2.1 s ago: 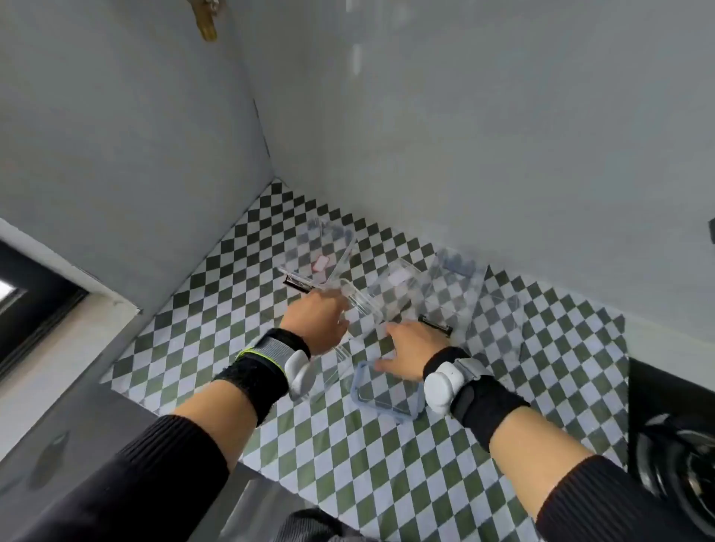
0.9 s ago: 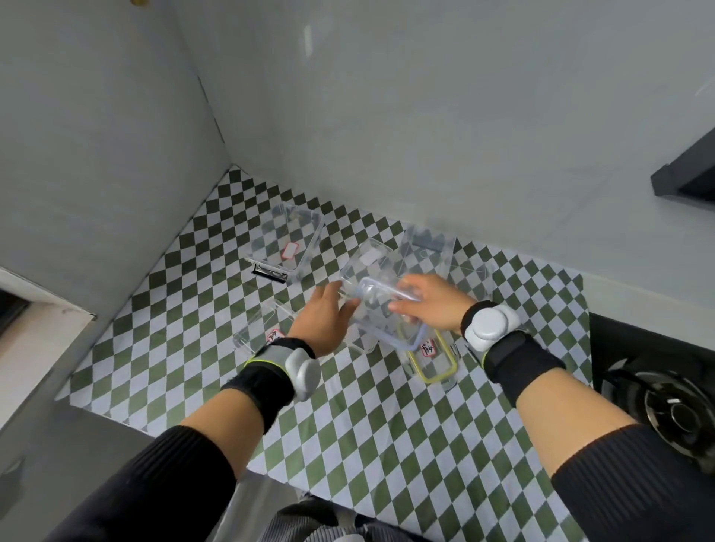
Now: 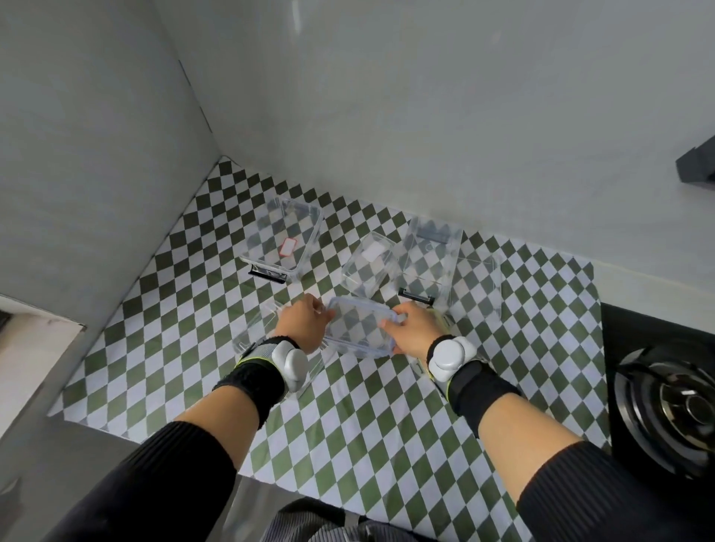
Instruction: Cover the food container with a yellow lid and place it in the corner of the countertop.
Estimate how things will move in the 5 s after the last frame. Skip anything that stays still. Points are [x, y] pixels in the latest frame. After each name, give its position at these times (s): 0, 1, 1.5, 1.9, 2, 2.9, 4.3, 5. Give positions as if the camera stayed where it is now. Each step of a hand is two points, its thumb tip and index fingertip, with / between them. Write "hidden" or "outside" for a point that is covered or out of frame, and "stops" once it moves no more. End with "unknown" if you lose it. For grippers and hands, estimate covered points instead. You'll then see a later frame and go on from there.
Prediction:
blue-rimmed lid: [361, 325] [370, 333] [369, 334] [366, 362] [366, 373] [372, 402] stops
small clear container: [360, 333] [369, 338] [368, 339] [366, 366] [366, 376] [372, 405] stops
yellow-rimmed lid: [442, 324] [442, 324] [442, 324] [442, 324] [442, 324] [442, 324] [446, 362] [394, 332]
small clear container with sticker: [371, 263] [371, 263] [371, 263] [371, 263] [371, 263] [371, 263] [367, 317] [378, 329]
left hand: [333, 307]/[321, 314] [345, 329]/[327, 318] [364, 377]/[361, 309] [354, 400]/[353, 347] [354, 412]/[353, 354] [391, 353]/[351, 316] [336, 302]/[330, 314] [353, 312]/[338, 316]
right hand: [385, 323]/[393, 327] [390, 325]/[400, 309] [373, 378]/[384, 319] [383, 400]/[386, 347] [384, 410]/[384, 354] [392, 359]/[411, 323] [419, 367]/[450, 333] [378, 316]/[391, 287]

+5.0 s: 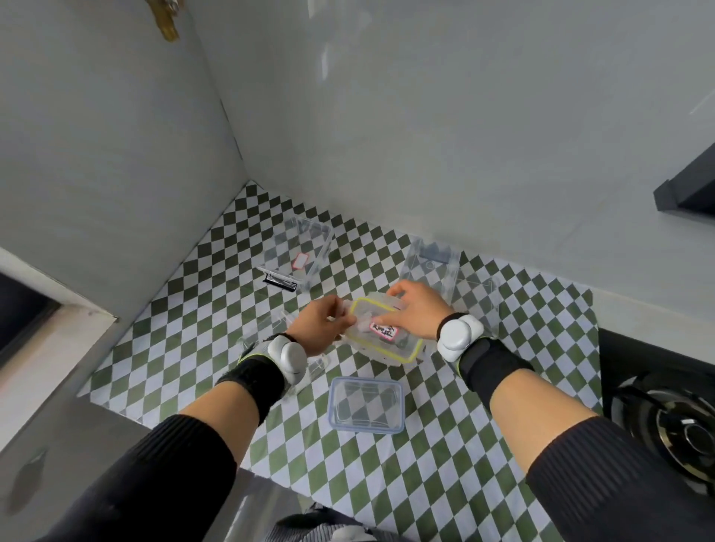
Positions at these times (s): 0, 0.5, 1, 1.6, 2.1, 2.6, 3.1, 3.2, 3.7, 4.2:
blue-rimmed lid: [366, 405] [366, 405] [366, 405] [366, 405] [366, 405] [366, 405] [366, 405] [366, 405] [366, 417] [358, 331]
small clear container: [366, 408] [366, 408] [366, 408] [366, 408] [366, 408] [366, 408] [366, 408] [366, 408] [366, 422] [358, 336]
yellow-rimmed lid: [383, 331] [356, 312] [356, 324] [359, 327] [357, 328] [358, 323] [365, 377] [366, 388] [365, 398] [359, 305]
small clear container with sticker: [374, 335] [359, 322] [358, 336] [360, 338] [358, 339] [360, 333] [367, 383] [367, 394] [365, 406] [358, 317]
left hand: [352, 318]/[338, 320] [330, 315]/[320, 321] [331, 326]/[319, 334] [336, 334]/[324, 309] [343, 361]/[350, 305] [336, 353]/[349, 301] [343, 409]/[355, 345] [346, 419]/[357, 354] [361, 375]/[329, 378] [353, 288]/[325, 299]
right hand: [374, 321]/[388, 297] [385, 309]/[399, 317] [384, 331]/[392, 326] [383, 332]/[394, 313] [362, 366]/[374, 319] [369, 356]/[378, 316] [378, 416]/[389, 359] [374, 432]/[388, 369] [361, 381]/[383, 389] [358, 301]/[371, 305]

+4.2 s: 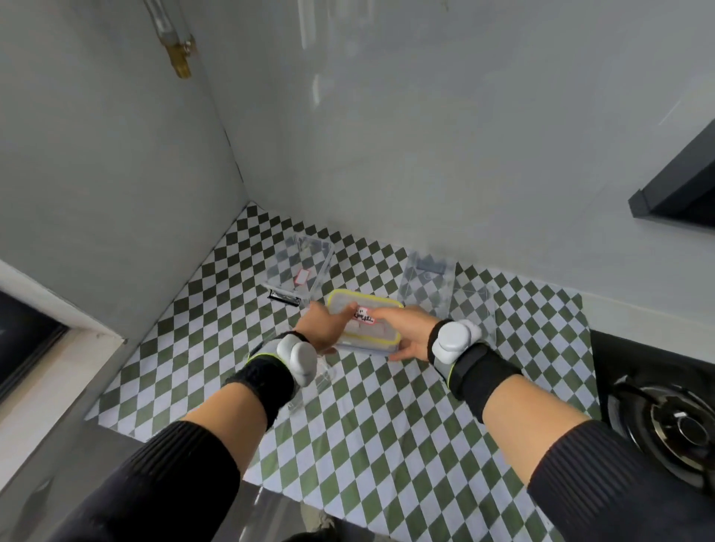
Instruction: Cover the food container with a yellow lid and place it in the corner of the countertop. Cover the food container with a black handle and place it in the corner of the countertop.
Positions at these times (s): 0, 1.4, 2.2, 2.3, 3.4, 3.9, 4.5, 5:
blue-rimmed lid: [362, 343] [372, 257] [370, 247] stops
small clear container: [362, 348] [371, 261] [369, 253] stops
yellow-rimmed lid: [364, 316] [373, 226] stops
small clear container with sticker: [363, 329] [372, 238] stops
black-handled container with sticker: [298, 269] [298, 269] [300, 273] [298, 277] [213, 333] [214, 341] [277, 368] [267, 372]
clear lid with red label: [315, 377] [315, 377] [315, 377] [315, 377] [284, 371] [309, 345] [273, 311] [260, 361]
left hand: [358, 301]/[330, 313] [363, 218]/[344, 232] [286, 287]/[259, 283] [277, 293]/[257, 289] [167, 354]/[149, 343] [165, 360]/[147, 344] [225, 352]/[220, 338] [224, 346]/[219, 360]
right hand: [362, 313]/[374, 316] [377, 221]/[384, 227] [340, 290]/[359, 303] [331, 312]/[352, 324] [292, 383]/[313, 347] [302, 388]/[323, 326] [279, 356]/[291, 290] [286, 399]/[266, 328]

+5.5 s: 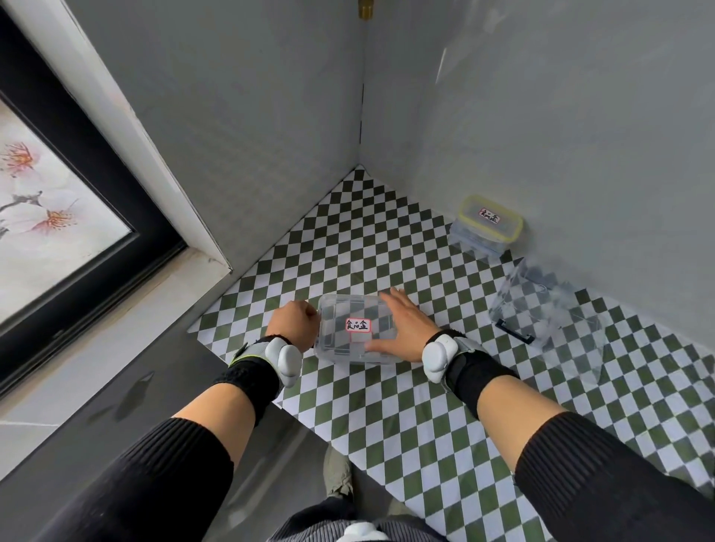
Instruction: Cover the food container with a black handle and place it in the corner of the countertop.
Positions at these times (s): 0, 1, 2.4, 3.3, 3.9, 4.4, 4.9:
black-handled clear container: [530, 303] [530, 303] [545, 302] [501, 368] [497, 372] [499, 372] [503, 377]
plain clear lid: [577, 344] [577, 344] [577, 344] [571, 335] [565, 332] [564, 325] [498, 339]
left hand: [312, 312]/[314, 319] [344, 307]/[320, 292] [481, 316]/[469, 288] [468, 346]/[461, 333] [478, 337]/[452, 313] [476, 323]/[459, 308] [480, 309]/[460, 319]
right hand: [365, 346]/[384, 288] [383, 322]/[413, 308] [566, 296]/[570, 295] [582, 348]/[603, 364] [533, 337]/[596, 338] [556, 344]/[599, 332] [546, 403]/[541, 331]

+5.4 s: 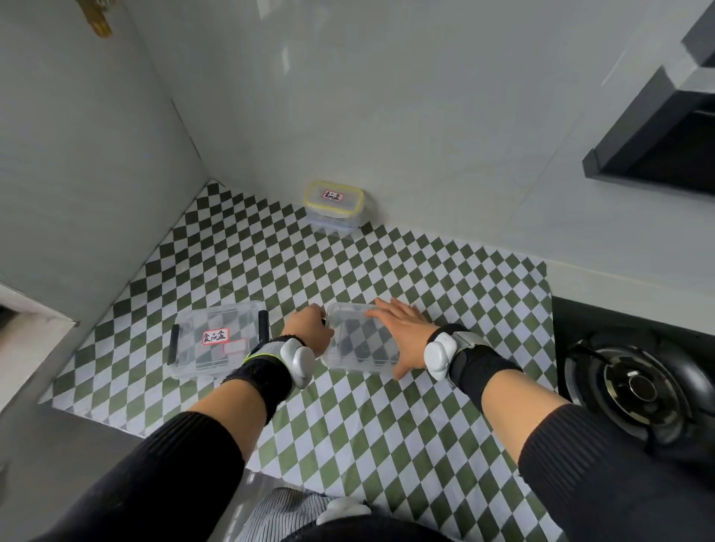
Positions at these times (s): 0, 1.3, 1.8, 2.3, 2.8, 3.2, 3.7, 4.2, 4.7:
black-handled container with sticker: [219, 342] [219, 342] [219, 342] [219, 342] [249, 337] [338, 294] [392, 256] [404, 235] [404, 236]
clear lid with red label: [217, 335] [217, 335] [217, 335] [217, 335] [246, 318] [338, 277] [392, 240] [404, 223] [404, 223]
black-handled clear container: [364, 341] [318, 290] [206, 308] [206, 328] [244, 308] [340, 267] [396, 232] [409, 215] [409, 215]
plain clear lid: [364, 332] [317, 278] [204, 297] [204, 317] [243, 297] [341, 256] [398, 223] [410, 206] [410, 206]
left hand: [327, 330]/[321, 320] [275, 271]/[268, 280] [170, 287]/[160, 305] [168, 308]/[153, 318] [214, 282]/[220, 306] [319, 244]/[314, 262] [383, 211]/[370, 226] [395, 198]/[380, 216] [391, 195]/[377, 218]
right hand: [392, 378]/[370, 309] [335, 272]/[358, 255] [221, 293]/[250, 275] [220, 312]/[250, 294] [249, 297]/[274, 307] [352, 260]/[360, 273] [408, 222]/[411, 237] [421, 203]/[423, 218] [423, 204]/[432, 219]

